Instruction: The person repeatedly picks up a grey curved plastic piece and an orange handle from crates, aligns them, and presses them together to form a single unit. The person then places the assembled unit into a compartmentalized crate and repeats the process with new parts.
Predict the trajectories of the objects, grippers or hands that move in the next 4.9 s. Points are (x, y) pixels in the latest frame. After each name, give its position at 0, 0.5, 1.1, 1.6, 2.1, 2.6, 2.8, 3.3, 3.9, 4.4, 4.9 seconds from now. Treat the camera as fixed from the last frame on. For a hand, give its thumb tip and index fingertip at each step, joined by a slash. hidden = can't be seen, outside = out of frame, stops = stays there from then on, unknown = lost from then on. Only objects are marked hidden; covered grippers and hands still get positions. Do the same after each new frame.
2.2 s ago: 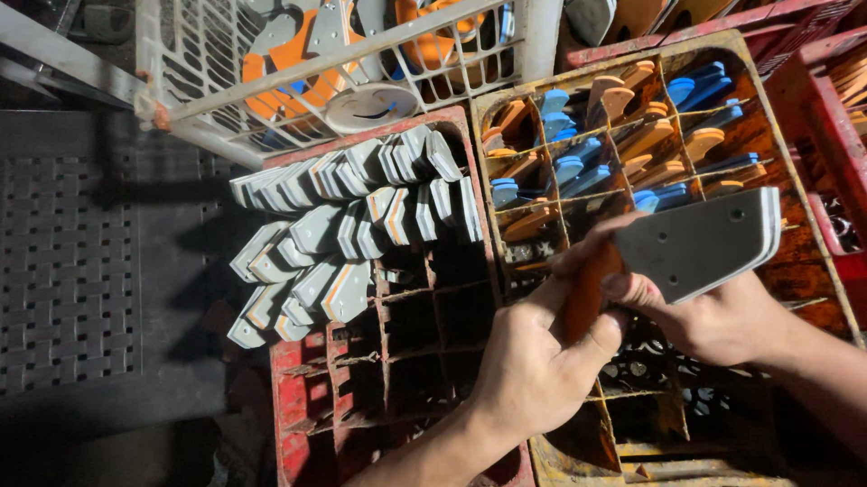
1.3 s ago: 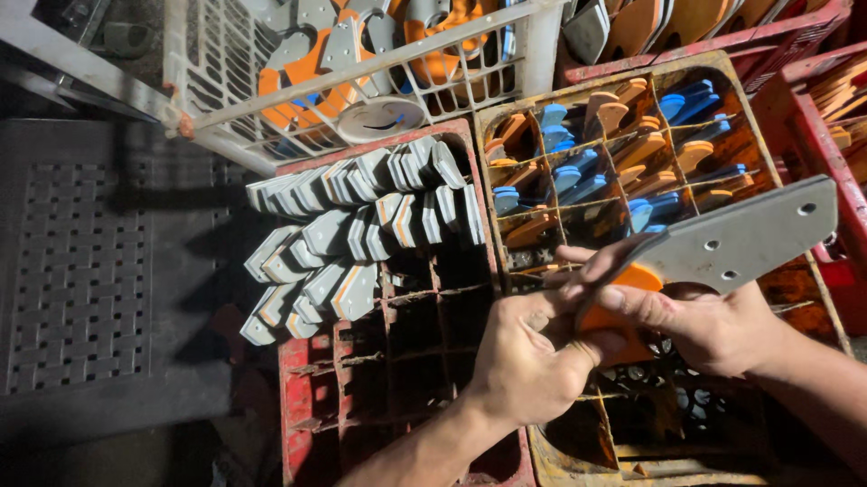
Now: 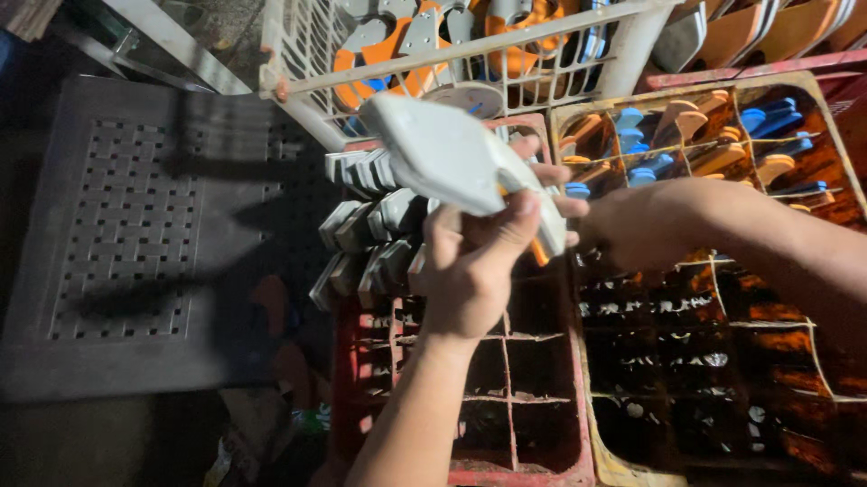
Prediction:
grey curved plate stack with orange handle: (467, 169) (546, 158) (623, 240) (644, 266) (659, 280) (657, 278) (655, 279) (663, 275) (651, 282) (669, 263) (703, 257)
orange curved handle piece: hidden hidden (759, 264) (703, 316) (691, 325) (693, 327) (691, 328) (687, 327) (677, 328) (687, 323) (705, 327)
left hand: (531, 198)/(532, 142) (573, 201)/(586, 186) (660, 283)/(697, 286) (680, 313)/(679, 307) (706, 328)/(697, 302) (713, 327)/(707, 308) (712, 332)/(705, 308) (694, 323)/(693, 310) (691, 338)/(700, 300) (707, 361)/(688, 307) (713, 352)/(719, 350)
right hand: (625, 258)/(607, 252) (651, 227)/(629, 196) (801, 311)/(760, 223) (724, 308)/(701, 263) (702, 320)/(677, 281) (702, 314)/(676, 277) (700, 317)/(674, 280) (699, 309)/(666, 276) (677, 313)/(666, 291) (692, 317)/(690, 296) (731, 297)/(733, 286)

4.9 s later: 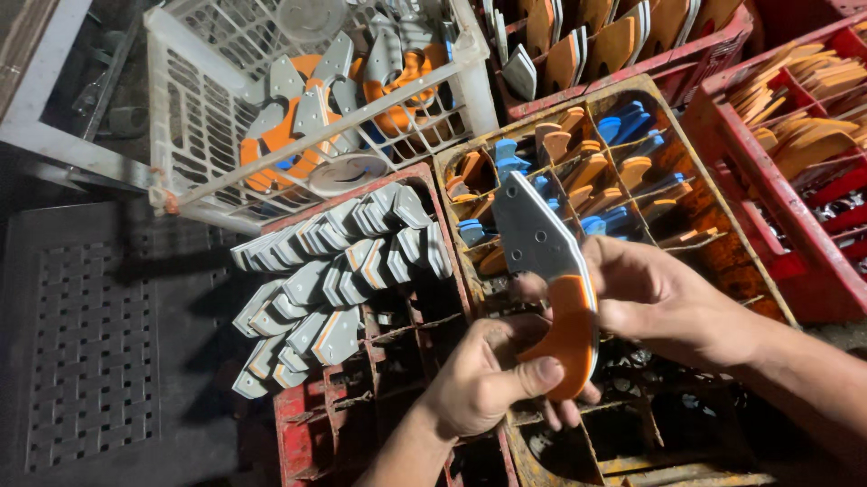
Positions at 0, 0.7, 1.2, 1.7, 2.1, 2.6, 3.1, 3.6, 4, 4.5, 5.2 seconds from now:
grey curved plate stack with orange handle: (555, 271) (559, 277) (574, 253) (579, 261) (580, 255) (587, 118) (485, 103) (405, 91) stops
orange curved handle piece: (575, 333) (594, 334) (574, 312) (572, 330) (569, 324) (554, 210) hidden hidden hidden hidden hidden
left hand: (564, 363)/(586, 354) (593, 388)/(564, 340) (579, 355)/(525, 349) (577, 361)/(549, 375) (572, 355)/(537, 369) (575, 355)/(528, 357) (583, 342)/(548, 342) (574, 355)/(545, 344) (538, 322)/(511, 328) (355, 315)/(339, 309) (352, 369)/(321, 321)
right hand: (578, 304)/(587, 291) (582, 318)/(610, 313) (588, 296)/(560, 256) (585, 301)/(561, 258) (595, 273)/(567, 259) (572, 187)/(560, 170) (502, 221)/(502, 211) (610, 177)/(604, 171) (726, 176)/(717, 168) (704, 213)/(691, 187) (686, 181)/(681, 167)

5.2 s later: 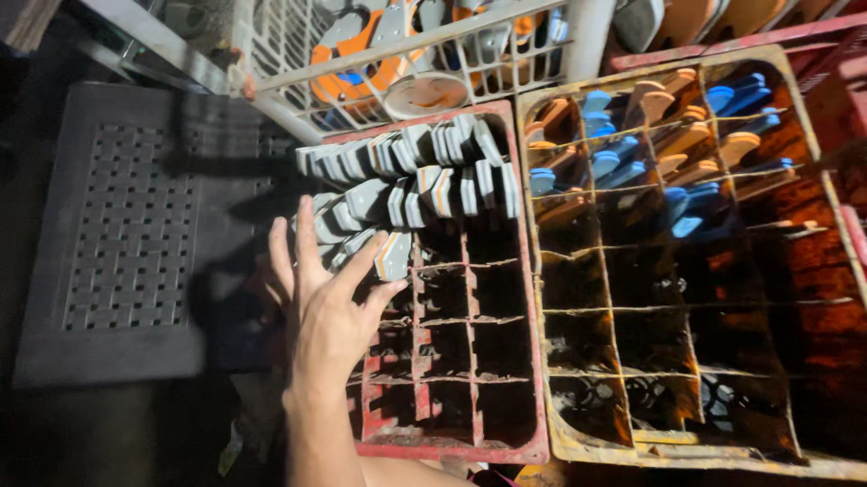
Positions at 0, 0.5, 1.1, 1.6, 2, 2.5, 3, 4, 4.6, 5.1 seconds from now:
grey curved plate stack with orange middle layer: (393, 257) (398, 259) (562, 291) (732, 246) outside (810, 199) (826, 210) (762, 198) (754, 189) (756, 191)
single grey curved plate: hidden hidden hidden (564, 259) (437, 276) (429, 273) stops
orange curved handle piece: hidden outside hidden hidden hidden (744, 175) (705, 198) (648, 232) hidden hidden
left hand: (400, 292)/(383, 237) (397, 291)/(387, 248) (567, 337)/(550, 245) (534, 264)/(532, 236) (409, 289)/(404, 283) (665, 274)/(689, 252) (715, 300)/(739, 203) (687, 248)/(646, 221) (687, 256)/(678, 226) (683, 257)/(674, 221)
right hand: (772, 177)/(771, 162) outside (769, 290)/(712, 218) (699, 263)/(683, 229) (796, 170)/(765, 137) (814, 195)/(715, 189) (806, 272)/(707, 244) (705, 236)/(687, 206) (694, 233)/(683, 208) (698, 236)/(693, 201)

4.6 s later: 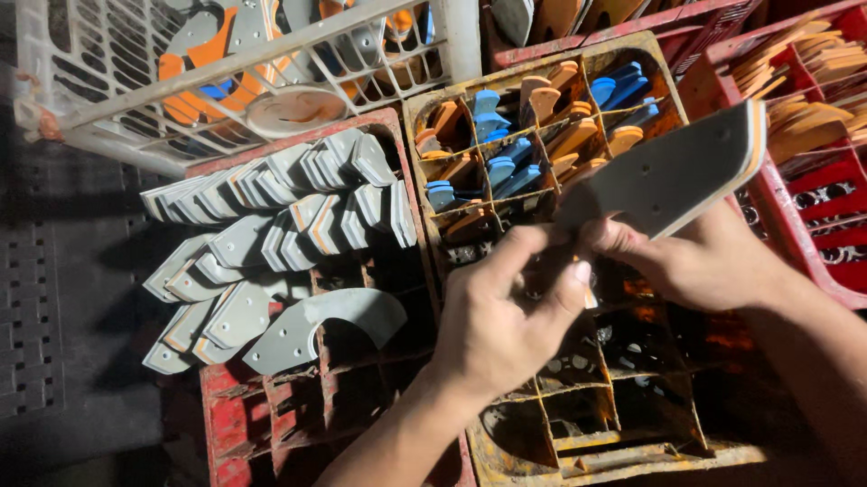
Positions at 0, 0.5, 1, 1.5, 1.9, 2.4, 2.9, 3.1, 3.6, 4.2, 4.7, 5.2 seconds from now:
grey curved plate stack with orange middle layer: (643, 189) (645, 191) (642, 190) (637, 198) (634, 191) (572, 188) (590, 188) (588, 245) (543, 207) (529, 211) (525, 224) (540, 217)
orange curved handle piece: hidden hidden hidden hidden hidden hidden hidden hidden hidden (662, 164) (619, 222) (574, 265)
left hand: (585, 273)/(573, 239) (582, 272)/(571, 230) (586, 279)/(574, 236) (586, 283)/(572, 249) (582, 279)/(576, 255) (554, 265)/(545, 227) (583, 292)/(561, 256) (593, 305)/(585, 271) (560, 252)/(562, 227) (544, 246)/(553, 233) (545, 257)/(549, 254) (560, 260)/(561, 238)
right hand: (595, 235)/(583, 207) (597, 243)/(591, 201) (591, 243)/(586, 219) (593, 252)/(584, 211) (597, 247)/(589, 211) (594, 227)/(577, 190) (610, 230)/(575, 201) (632, 258)/(594, 226) (689, 227)/(677, 210) (702, 148)/(688, 133) (644, 225)/(608, 172) (584, 262)/(562, 210)

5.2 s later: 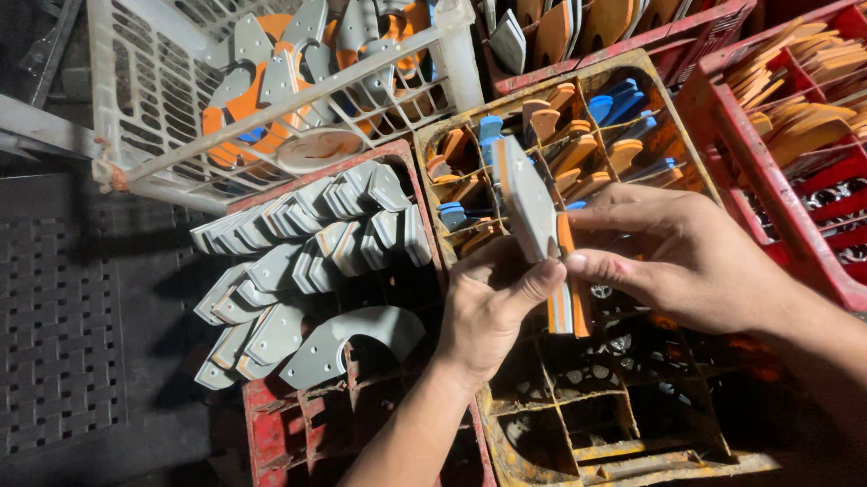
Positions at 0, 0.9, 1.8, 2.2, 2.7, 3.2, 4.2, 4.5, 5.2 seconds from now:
grey curved plate stack with orange middle layer: (536, 230) (549, 228) (563, 214) (556, 220) (569, 202) (558, 188) (552, 180) (593, 205) (621, 227)
orange curved handle piece: hidden hidden hidden hidden hidden (590, 277) (560, 261) (535, 283) (598, 316)
orange curved handle piece: (573, 275) (578, 278) (585, 274) (584, 276) (589, 262) hidden hidden (585, 260) (622, 324)
left hand: (555, 270)/(557, 250) (570, 277)/(571, 251) (577, 284)/(582, 245) (576, 293)/(587, 253) (572, 299)/(576, 289) (591, 311)/(594, 293) (572, 280)/(539, 243) (587, 293)/(549, 306) (648, 321)/(606, 354)
right hand: (581, 271)/(559, 222) (583, 265)/(559, 233) (588, 248)/(567, 218) (587, 259)/(564, 223) (597, 256)/(572, 223) (616, 267)/(600, 237) (585, 245)/(572, 210) (623, 226)/(579, 207) (688, 157)/(618, 189)

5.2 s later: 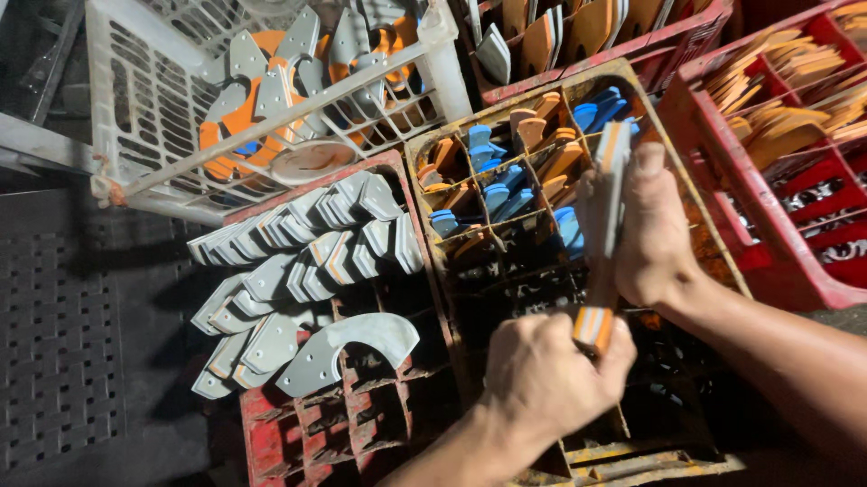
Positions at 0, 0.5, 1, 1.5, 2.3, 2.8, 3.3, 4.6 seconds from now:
grey curved plate stack with orange middle layer: (601, 230) (592, 265) (556, 238) (568, 235) (600, 313) (596, 292) hidden hidden
orange curved handle piece: (583, 318) (568, 307) (554, 296) (557, 300) (592, 370) (575, 356) hidden hidden
orange curved handle piece: (606, 325) (616, 335) (583, 303) (580, 313) (620, 378) (608, 365) hidden hidden
left hand: (630, 321)/(591, 354) (620, 332)/(636, 331) (588, 300)/(595, 282) (580, 294)/(582, 272) (555, 272)/(618, 328) (538, 268)/(597, 320) (578, 262)/(586, 286) (335, 369)/(298, 323)
right hand: (659, 161)/(599, 192) (656, 224)/(574, 250) (568, 273)/(522, 260) (571, 273)/(541, 251) (678, 213)/(604, 302) (616, 205)/(561, 271) unknown

